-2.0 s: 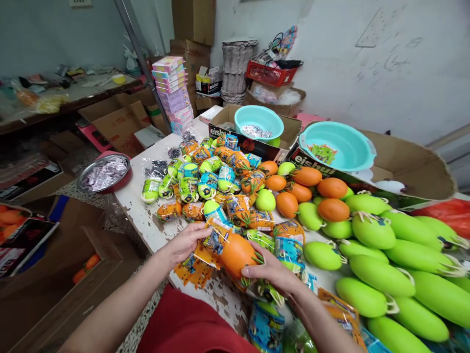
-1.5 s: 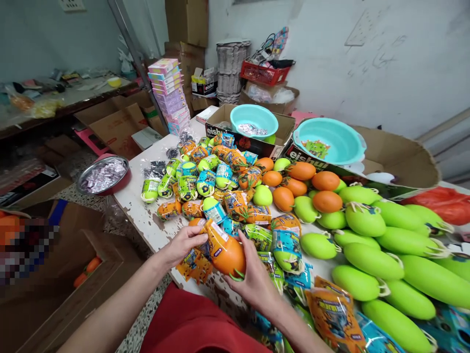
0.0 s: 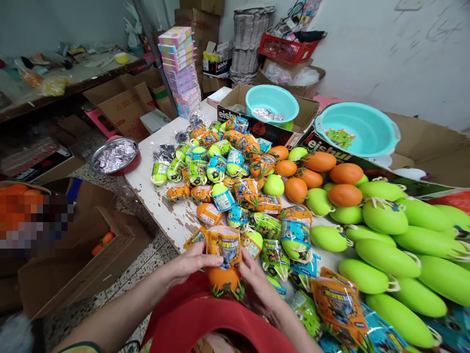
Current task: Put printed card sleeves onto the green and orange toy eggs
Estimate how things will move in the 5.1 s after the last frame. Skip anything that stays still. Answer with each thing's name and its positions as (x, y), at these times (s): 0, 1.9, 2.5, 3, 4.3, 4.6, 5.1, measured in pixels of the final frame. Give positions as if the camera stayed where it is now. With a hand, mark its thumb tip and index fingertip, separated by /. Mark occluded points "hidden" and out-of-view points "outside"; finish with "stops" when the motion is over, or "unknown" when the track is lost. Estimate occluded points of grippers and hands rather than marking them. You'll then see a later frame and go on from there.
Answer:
orange toy egg: (224, 269) (231, 142) stops
orange printed sleeve: (223, 248) (232, 141) stops
orange toy egg: (345, 195) (345, 195) (345, 195) (345, 195) (344, 192) (339, 197) (291, 237)
orange printed sleeve: hidden hidden hidden (210, 244) hidden (242, 206) (250, 214)
left hand: (222, 261)/(229, 242) (231, 148)/(221, 140) (199, 232)/(198, 234) (205, 239)/(205, 241) unknown

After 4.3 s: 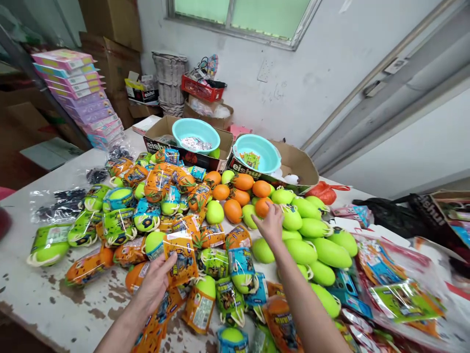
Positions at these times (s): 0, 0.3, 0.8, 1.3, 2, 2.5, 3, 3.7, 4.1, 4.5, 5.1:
orange toy egg: (263, 207) (262, 209) (236, 274) (193, 340) outside outside (171, 304) (128, 179) stops
orange printed sleeve: hidden (178, 264) (182, 280) (168, 312) (175, 334) outside (171, 298) (129, 176) stops
right hand: (252, 218)/(261, 204) (264, 217)/(261, 200) (252, 270)/(235, 256) outside/(188, 322) outside outside (171, 329)/(168, 307) (170, 279)/(168, 278) (168, 287)/(168, 283) (174, 288)/(174, 284) (154, 349)/(156, 346)

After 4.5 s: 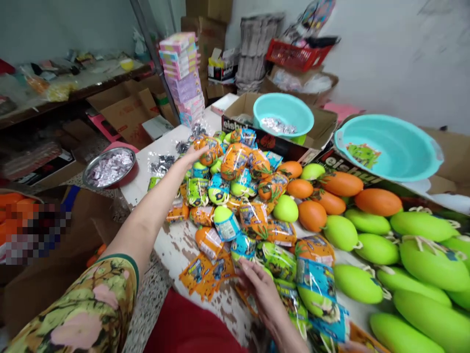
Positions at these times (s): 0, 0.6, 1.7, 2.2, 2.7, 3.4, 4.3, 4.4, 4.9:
orange toy egg: (378, 202) (378, 202) (378, 202) (381, 203) (385, 224) (266, 300) (239, 340) (238, 339) (241, 349)
orange printed sleeve: hidden (204, 275) (251, 279) (245, 229) (246, 230) (242, 275) (241, 314) (241, 320) (243, 346)
left hand: (209, 148)/(204, 146) (196, 266)/(193, 269) (254, 292)/(256, 287) (246, 228)/(242, 223) (245, 225)/(240, 221) (250, 283)/(251, 277) (236, 347)/(243, 321) outside/(246, 330) outside/(249, 352)
right hand: (244, 267)/(241, 263) (219, 304)/(218, 301) (263, 281)/(264, 287) (373, 206)/(428, 203) (407, 229)/(410, 222) (296, 325)/(272, 295) outside/(247, 321) outside/(250, 315) outside

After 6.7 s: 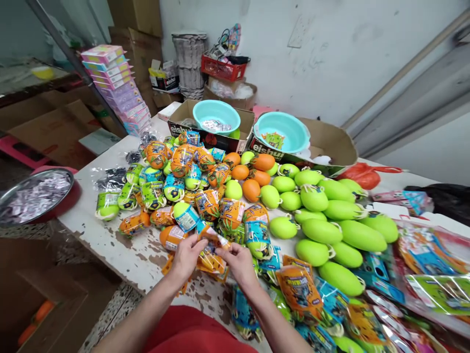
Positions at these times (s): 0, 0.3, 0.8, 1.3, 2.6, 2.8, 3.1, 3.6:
orange toy egg: (251, 190) (251, 190) (251, 190) (250, 188) (222, 261) (218, 264) (212, 272) (209, 294)
orange printed sleeve: (213, 238) (225, 238) (224, 226) (212, 216) (210, 243) (209, 247) (205, 255) (210, 265)
left hand: (206, 240)/(205, 246) (216, 230)/(212, 240) (223, 210)/(226, 216) (210, 202)/(210, 193) (216, 235)/(218, 237) (216, 239)/(219, 241) (217, 243)/(214, 248) (204, 285)/(212, 261)
right hand: (217, 249)/(224, 257) (236, 232)/(237, 235) (230, 221)/(234, 228) (252, 192)/(257, 182) (236, 260)/(220, 250) (230, 262)/(214, 250) (221, 270)/(208, 250) (224, 284)/(212, 265)

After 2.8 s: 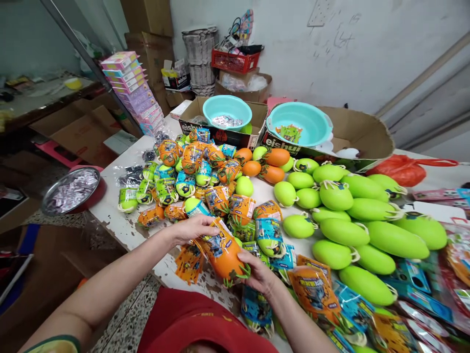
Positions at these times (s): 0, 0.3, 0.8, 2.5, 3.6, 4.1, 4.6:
orange toy egg: (226, 258) (220, 264) (217, 285) (262, 186) stops
orange printed sleeve: (217, 241) (214, 248) (218, 258) (263, 185) stops
orange toy egg: (277, 157) (277, 157) (277, 157) (277, 157) (277, 157) (282, 158) (287, 159)
orange printed sleeve: hidden hidden hidden (193, 260) (214, 246) (206, 212) (200, 211)
left hand: (222, 233)/(226, 235) (223, 237)/(221, 242) (211, 276)/(219, 254) (181, 256)/(183, 256) (206, 242)/(211, 240) (197, 205)/(192, 203) (195, 208)/(192, 208)
right hand: (237, 256)/(222, 244) (228, 263)/(216, 244) (230, 276)/(219, 258) (266, 192)/(282, 188) (226, 243)/(228, 249) unknown

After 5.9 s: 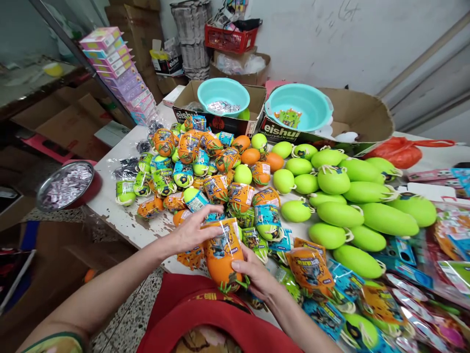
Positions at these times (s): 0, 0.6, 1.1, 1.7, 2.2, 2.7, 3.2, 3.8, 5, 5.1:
orange toy egg: (224, 261) (224, 270) (221, 262) (244, 132) (223, 139) stops
orange printed sleeve: (222, 242) (225, 261) (221, 265) (243, 127) (223, 137) stops
orange toy egg: (274, 162) (274, 162) (274, 162) (274, 162) (274, 162) (274, 162) (274, 162) (271, 159) (219, 264) (226, 255)
orange printed sleeve: hidden hidden hidden (197, 241) (194, 244) (203, 240) (220, 225) (203, 199) (204, 233) (203, 236)
left hand: (217, 230)/(221, 214) (219, 286)/(225, 253) (216, 289)/(225, 256) (188, 238)/(188, 234) (185, 239)/(186, 241) (203, 231)/(202, 227) (214, 215)/(218, 216) (196, 193)/(196, 193) (207, 228)/(215, 228) (208, 226)/(216, 226)
right hand: (232, 263)/(222, 240) (233, 279)/(225, 252) (227, 294)/(222, 256) (234, 136)/(239, 134) (226, 140)/(231, 138) (207, 236)/(211, 244) (236, 216)/(237, 222) (271, 162)/(278, 151) (241, 244)/(228, 239) (243, 239)/(227, 239)

